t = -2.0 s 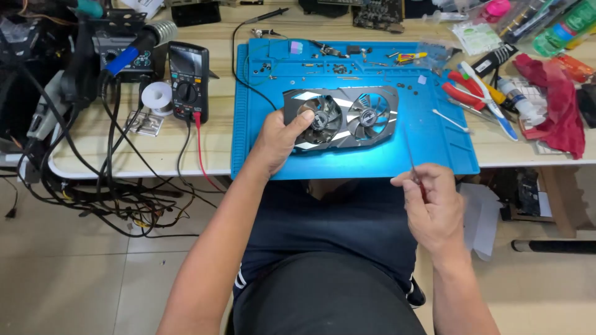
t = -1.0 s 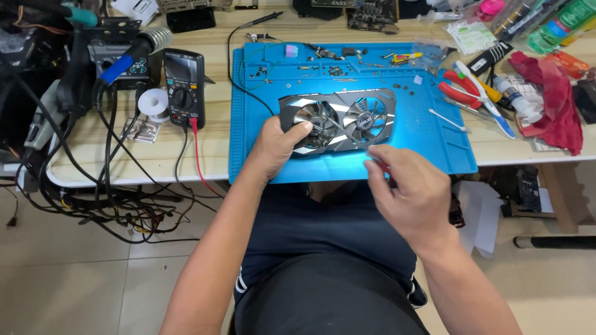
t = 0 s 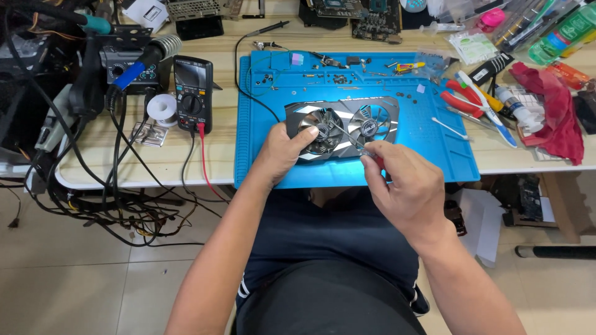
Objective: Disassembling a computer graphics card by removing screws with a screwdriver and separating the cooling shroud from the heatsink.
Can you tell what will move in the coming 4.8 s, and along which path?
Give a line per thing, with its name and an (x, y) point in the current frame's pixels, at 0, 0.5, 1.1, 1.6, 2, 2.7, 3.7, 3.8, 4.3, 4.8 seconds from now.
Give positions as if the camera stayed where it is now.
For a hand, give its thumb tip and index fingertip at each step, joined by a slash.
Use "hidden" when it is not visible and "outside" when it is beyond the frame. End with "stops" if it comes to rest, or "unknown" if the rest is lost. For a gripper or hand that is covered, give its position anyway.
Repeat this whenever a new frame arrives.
red-handled screwdriver: (363, 151) (364, 148) (352, 131) (338, 126) (350, 118) (345, 116) (347, 93) (345, 89) (335, 87) (358, 113)
left hand: (321, 127)/(318, 132) (325, 132)/(321, 131) (320, 131)/(317, 126) (315, 130)/(321, 127) (316, 130)/(320, 123) (318, 131)/(320, 124) (312, 123)/(310, 130) (312, 125)/(302, 141) (328, 164)/(305, 104) (329, 165)/(317, 104)
right hand: (367, 154)/(367, 147) (361, 154)/(367, 144) (362, 133)/(372, 137) (364, 138)/(366, 149) (351, 127)/(366, 112) (352, 112)/(364, 96) (339, 97)/(332, 78) (342, 87)/(332, 68) (326, 85)/(324, 71) (357, 116)/(361, 99)

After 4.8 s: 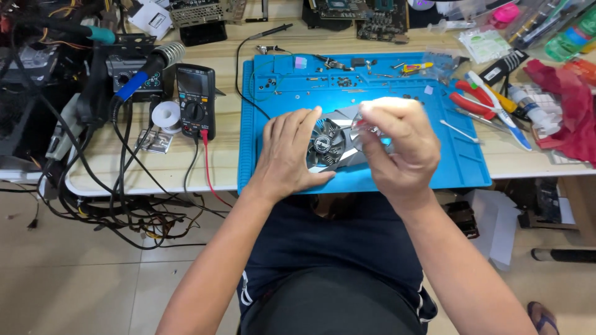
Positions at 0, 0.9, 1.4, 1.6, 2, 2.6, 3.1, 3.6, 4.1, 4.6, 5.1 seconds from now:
red-handled screwdriver: (359, 123) (358, 132) (356, 129) (356, 127) (357, 127) (377, 142) (374, 156) (375, 157) (372, 164) (347, 128) (358, 118)
left hand: (333, 171)/(319, 110) (336, 169)/(325, 124) (335, 169)/(324, 124) (334, 170)/(325, 124) (334, 170)/(323, 123) (333, 172)/(324, 123) (333, 171)/(324, 126) (333, 171)/(328, 128) (334, 171)/(330, 129) (333, 169)/(322, 124) (332, 168)/(323, 122)
right hand: (358, 125)/(362, 108) (356, 134)/(363, 116) (362, 129)/(363, 112) (357, 129)/(358, 116) (361, 125)/(365, 113) (381, 148)/(390, 138) (378, 161)/(385, 157) (378, 162)/(383, 160) (369, 165)/(382, 154) (373, 125)/(352, 128) (359, 119)/(362, 108)

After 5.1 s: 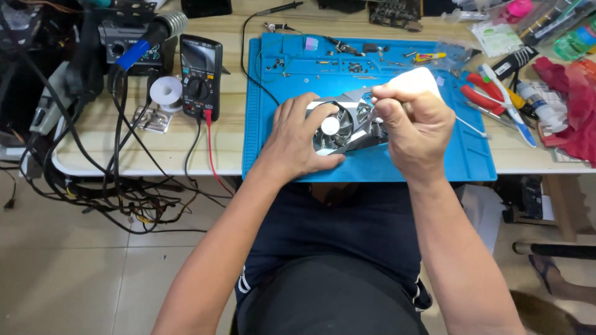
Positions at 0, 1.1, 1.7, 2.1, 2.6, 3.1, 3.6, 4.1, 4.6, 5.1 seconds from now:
red-handled screwdriver: (375, 105) (384, 120) (391, 135) (392, 133) (390, 138) (390, 139) (392, 135) (389, 135) (389, 136) (397, 133)
right hand: (377, 106)/(380, 94) (393, 127)/(392, 111) (391, 141)/(395, 122) (395, 138)/(400, 128) (396, 140)/(399, 130) (395, 138)/(394, 126) (394, 140)/(403, 123) (390, 139)/(404, 122) (388, 140)/(401, 125) (402, 136)/(418, 122)

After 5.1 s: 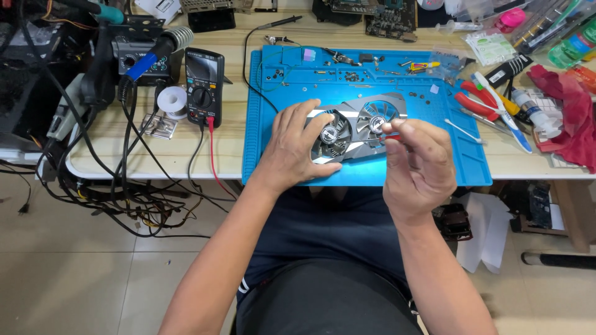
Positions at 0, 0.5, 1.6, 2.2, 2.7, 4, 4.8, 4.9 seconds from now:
red-handled screwdriver: (386, 136) (393, 131) (445, 126) (441, 131) (439, 131) (438, 128) (430, 135) (425, 138)
left hand: (339, 165)/(330, 118) (340, 149)/(336, 124) (277, 63)/(278, 68) (279, 85)/(276, 81) (271, 55)/(275, 64) outside (326, 171)/(313, 106) (325, 172)/(316, 111)
right hand: (391, 139)/(405, 125) (403, 133)/(425, 120) (471, 125)/(491, 119) (466, 126)/(486, 121) (464, 126)/(480, 123) (460, 123)/(476, 118) (454, 134)/(472, 133) (449, 140)/(469, 138)

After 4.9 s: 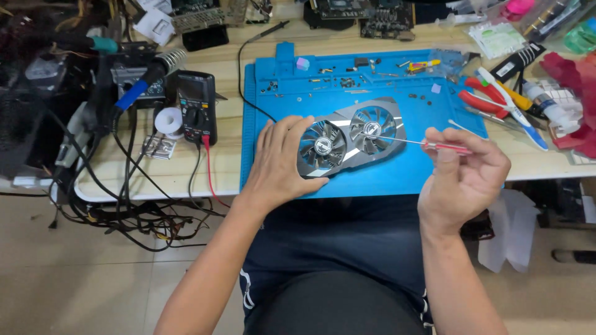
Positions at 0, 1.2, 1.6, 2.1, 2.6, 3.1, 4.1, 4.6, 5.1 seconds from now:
dual-fan graphics card cooler: (347, 138) (351, 141) (346, 139) (341, 122) (321, 98) (310, 90) (365, 158) stops
red-handled screwdriver: (423, 143) (404, 161) (409, 156) (478, 120) (466, 121) (462, 123) (458, 125) (455, 126) (452, 126)
black multimeter probe lead: (246, 101) (246, 101) (246, 101) (246, 101) (246, 101) (246, 101) (246, 101) (255, 111) (238, 116)
left hand: (325, 181)/(310, 121) (322, 178)/(317, 133) (326, 175)/(313, 128) (298, 108)/(303, 119) (272, 90)/(309, 120) (261, 84)/(302, 115) (335, 194)/(326, 139) (269, 173)/(263, 180) (240, 153)/(238, 160)
right hand: (447, 144)/(469, 141) (418, 170)/(440, 166) (420, 162)/(443, 156) (509, 119)/(525, 118) (490, 117)/(508, 114) (486, 118)/(502, 114) (484, 120)/(497, 116) (478, 121)/(493, 116) (475, 120)/(491, 116)

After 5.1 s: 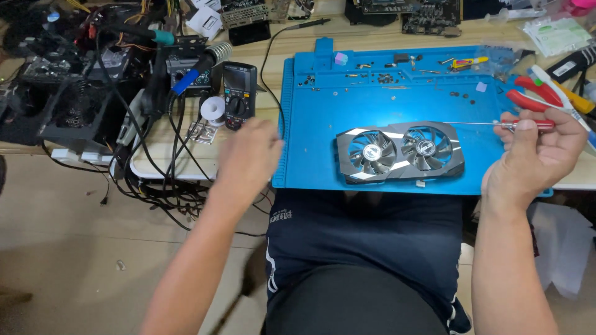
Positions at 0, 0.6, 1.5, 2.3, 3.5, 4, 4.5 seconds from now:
black multimeter probe lead: (277, 104) (268, 87) stops
left hand: (276, 141)/(274, 147) (325, 114)/(322, 118) (320, 91)/(314, 93) (325, 79)/(328, 86) (328, 89)/(330, 100) (330, 97)/(328, 97) (337, 90)/(337, 95)

